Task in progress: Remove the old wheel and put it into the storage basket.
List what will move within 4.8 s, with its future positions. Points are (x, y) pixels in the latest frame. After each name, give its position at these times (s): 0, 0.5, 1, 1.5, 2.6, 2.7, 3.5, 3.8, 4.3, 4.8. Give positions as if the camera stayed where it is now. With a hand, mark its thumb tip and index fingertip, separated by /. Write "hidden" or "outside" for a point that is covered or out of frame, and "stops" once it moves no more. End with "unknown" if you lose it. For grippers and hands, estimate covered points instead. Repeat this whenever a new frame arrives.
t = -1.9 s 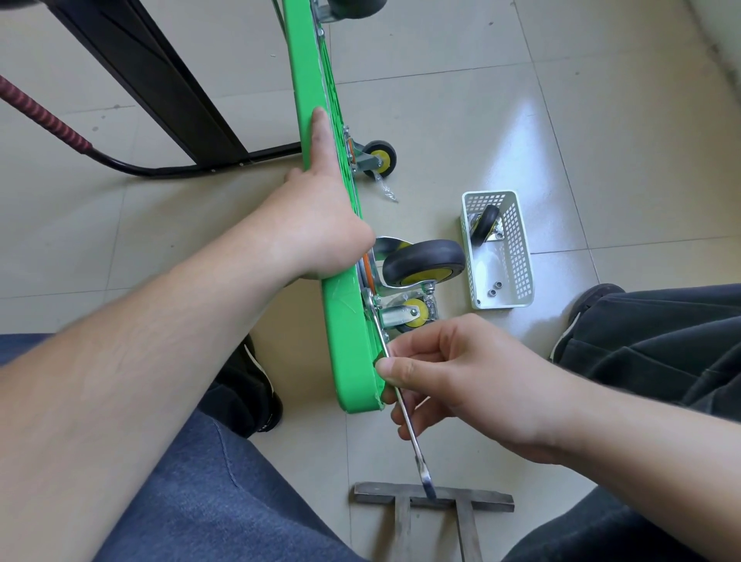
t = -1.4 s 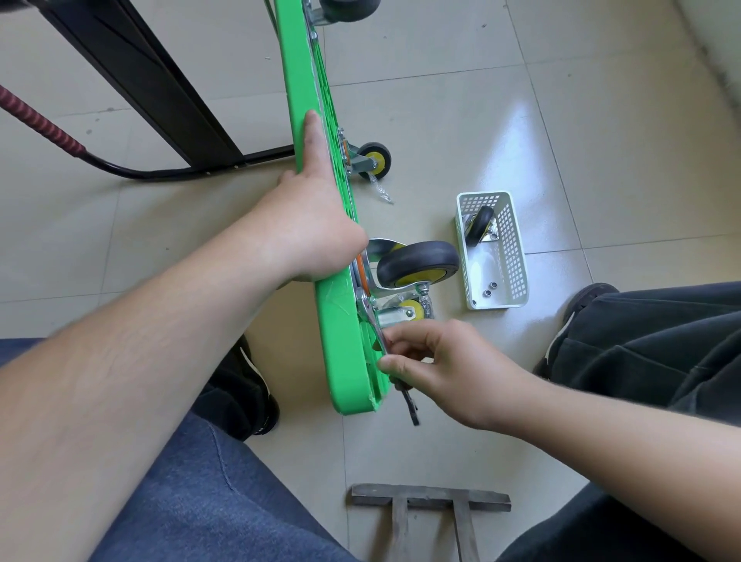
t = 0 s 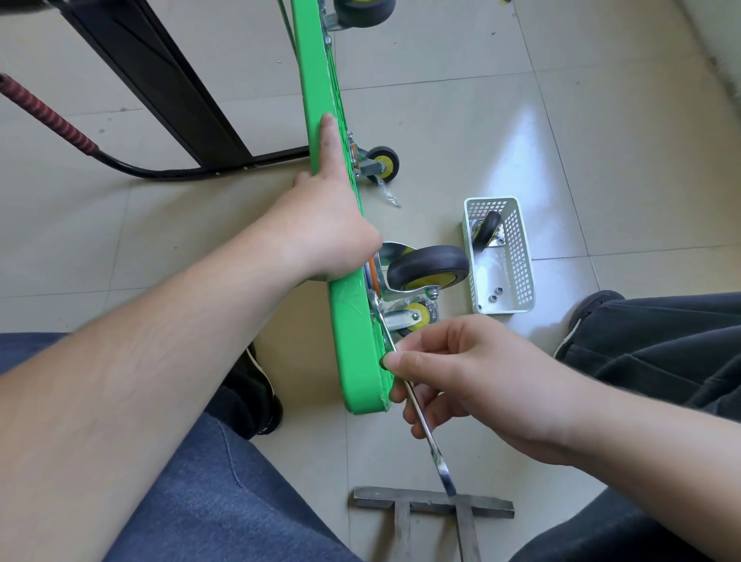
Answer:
silver wrench: (409, 388) (399, 383) (397, 350) (401, 350) (411, 385) (410, 388) (392, 349) (399, 358) (419, 400) (410, 395)
left hand: (357, 228)/(317, 110) (358, 226)/(315, 110) (356, 225)/(315, 104) (356, 225)/(317, 106) (356, 224)/(318, 107) (356, 223)/(318, 106) (356, 225)/(316, 107) (355, 225)/(314, 105) (355, 223)/(288, 122) (352, 223)/(308, 166)
right hand: (388, 362)/(397, 391) (391, 367)/(400, 386) (394, 352)/(399, 356) (394, 352)/(405, 358) (396, 365)/(412, 389) (394, 363)/(412, 388) (387, 353)/(390, 358) (391, 364)/(405, 368) (409, 382)/(420, 402) (396, 371)/(409, 397)

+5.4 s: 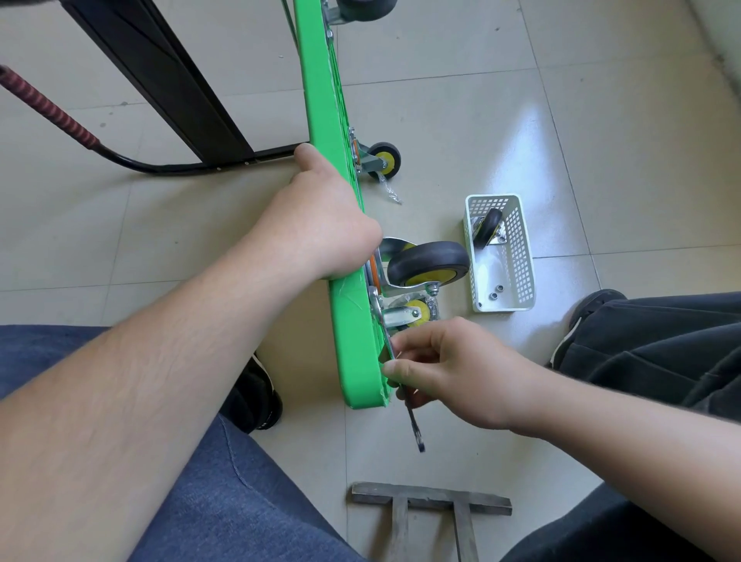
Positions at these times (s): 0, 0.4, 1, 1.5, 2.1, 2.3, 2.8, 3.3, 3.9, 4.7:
silver wrench: (395, 366) (397, 346) (421, 389) (412, 384) (401, 370) (397, 357) (399, 357) (418, 397) (404, 389) (398, 356)
left hand: (347, 216)/(318, 180) (347, 217)/(319, 178) (347, 216)/(316, 176) (346, 215)/(307, 168) (345, 214)/(304, 166) (344, 215)/(304, 169) (346, 213)/(300, 163) stops
right hand: (388, 366)/(395, 383) (387, 352)/(408, 366) (408, 375)/(423, 394) (393, 361)/(406, 394) (389, 362)/(397, 378) (390, 354)/(394, 363) (388, 356)/(400, 365) (403, 380)/(418, 403) (386, 367)/(398, 394) (389, 352)/(395, 360)

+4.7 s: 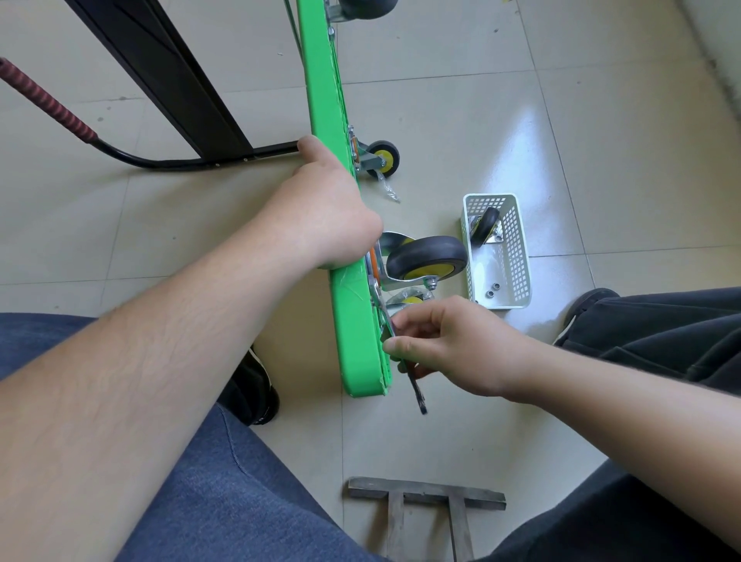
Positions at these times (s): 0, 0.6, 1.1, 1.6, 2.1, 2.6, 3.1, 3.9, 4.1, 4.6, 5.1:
silver wrench: (397, 348) (409, 360) (414, 382) (404, 369) (394, 345) (400, 347) (410, 386) (398, 367) (393, 354) (398, 344) (405, 393)
right hand: (387, 343)/(394, 352) (397, 355)/(415, 366) (400, 362)/(415, 383) (385, 346)/(398, 373) (381, 344)/(386, 350) (386, 348)/(396, 351) (394, 370)/(400, 392) (385, 353)/(396, 372) (384, 346)/(386, 360) (385, 342)/(394, 353) (393, 377)/(403, 401)

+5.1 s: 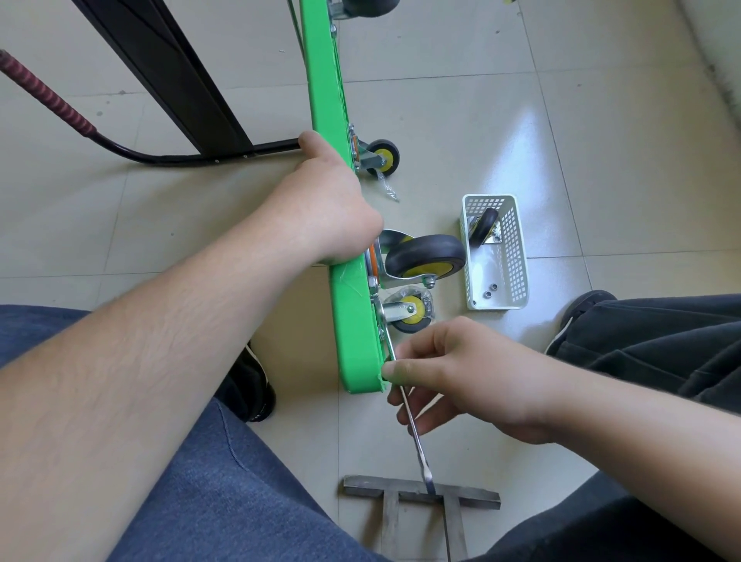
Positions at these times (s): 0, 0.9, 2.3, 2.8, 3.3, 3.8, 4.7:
silver wrench: (402, 390) (397, 364) (408, 381) (398, 368) (393, 346) (393, 344) (410, 381)
left hand: (354, 207)/(299, 143) (356, 205)/(309, 151) (352, 204)/(302, 146) (351, 202)/(305, 148) (349, 202)/(306, 151) (359, 202)/(315, 150) (353, 203)/(308, 150)
right hand: (390, 375)/(399, 399) (383, 347)/(395, 370) (394, 362)/(410, 385) (380, 342)/(391, 376) (382, 341)/(393, 355) (381, 336)/(393, 347) (387, 353)/(396, 380)

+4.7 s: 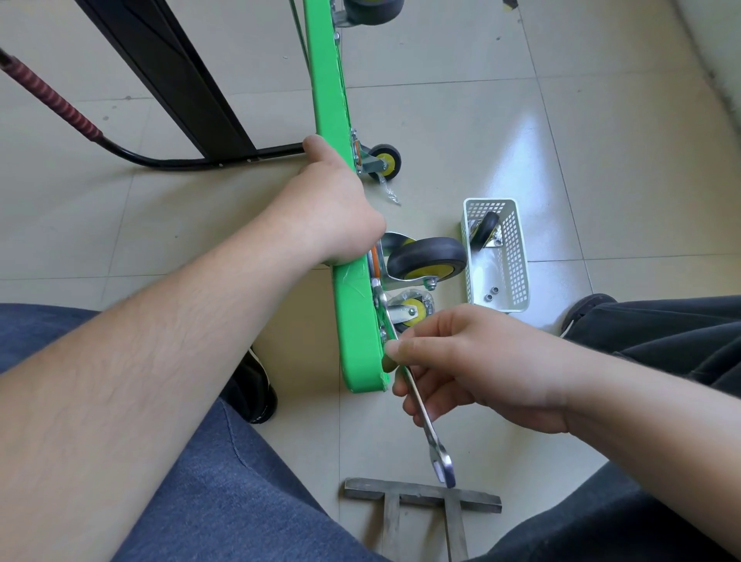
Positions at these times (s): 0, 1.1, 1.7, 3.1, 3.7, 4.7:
silver wrench: (411, 381) (392, 342) (406, 373) (392, 341) (405, 361) (401, 366)
right hand: (388, 353)/(397, 380) (379, 337)/(386, 346) (393, 361)/(405, 378) (379, 338)/(392, 351) (390, 353)/(408, 367) (382, 347)/(393, 370)

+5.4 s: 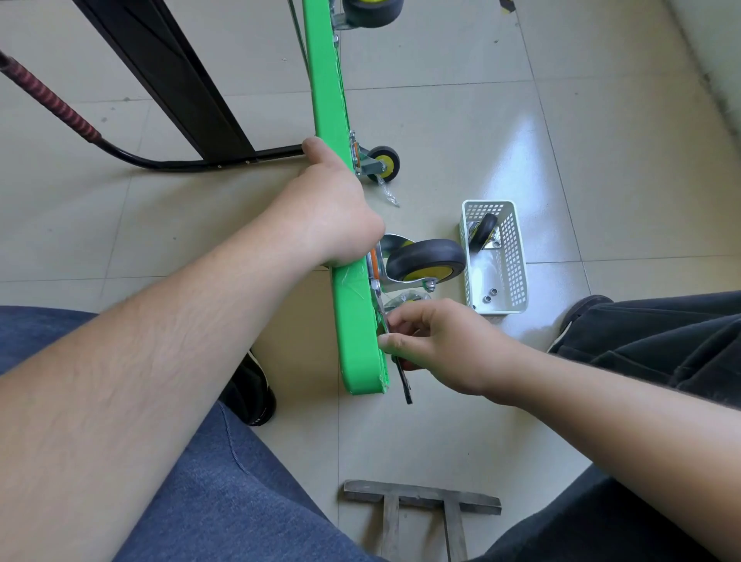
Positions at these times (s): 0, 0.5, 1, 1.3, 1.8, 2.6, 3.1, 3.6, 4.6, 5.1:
silver wrench: (391, 343) (408, 382) (407, 367) (401, 360) (394, 345) (408, 370) (401, 367) (394, 341) (411, 375) (394, 358)
right hand: (376, 338)/(389, 349) (393, 365)/(406, 387) (385, 341)/(390, 368) (384, 345)/(394, 367) (382, 340)/(397, 354) (387, 343)/(391, 373) (381, 344)/(396, 371) (379, 333)/(399, 348) (389, 344)/(397, 374) (380, 342)/(394, 364)

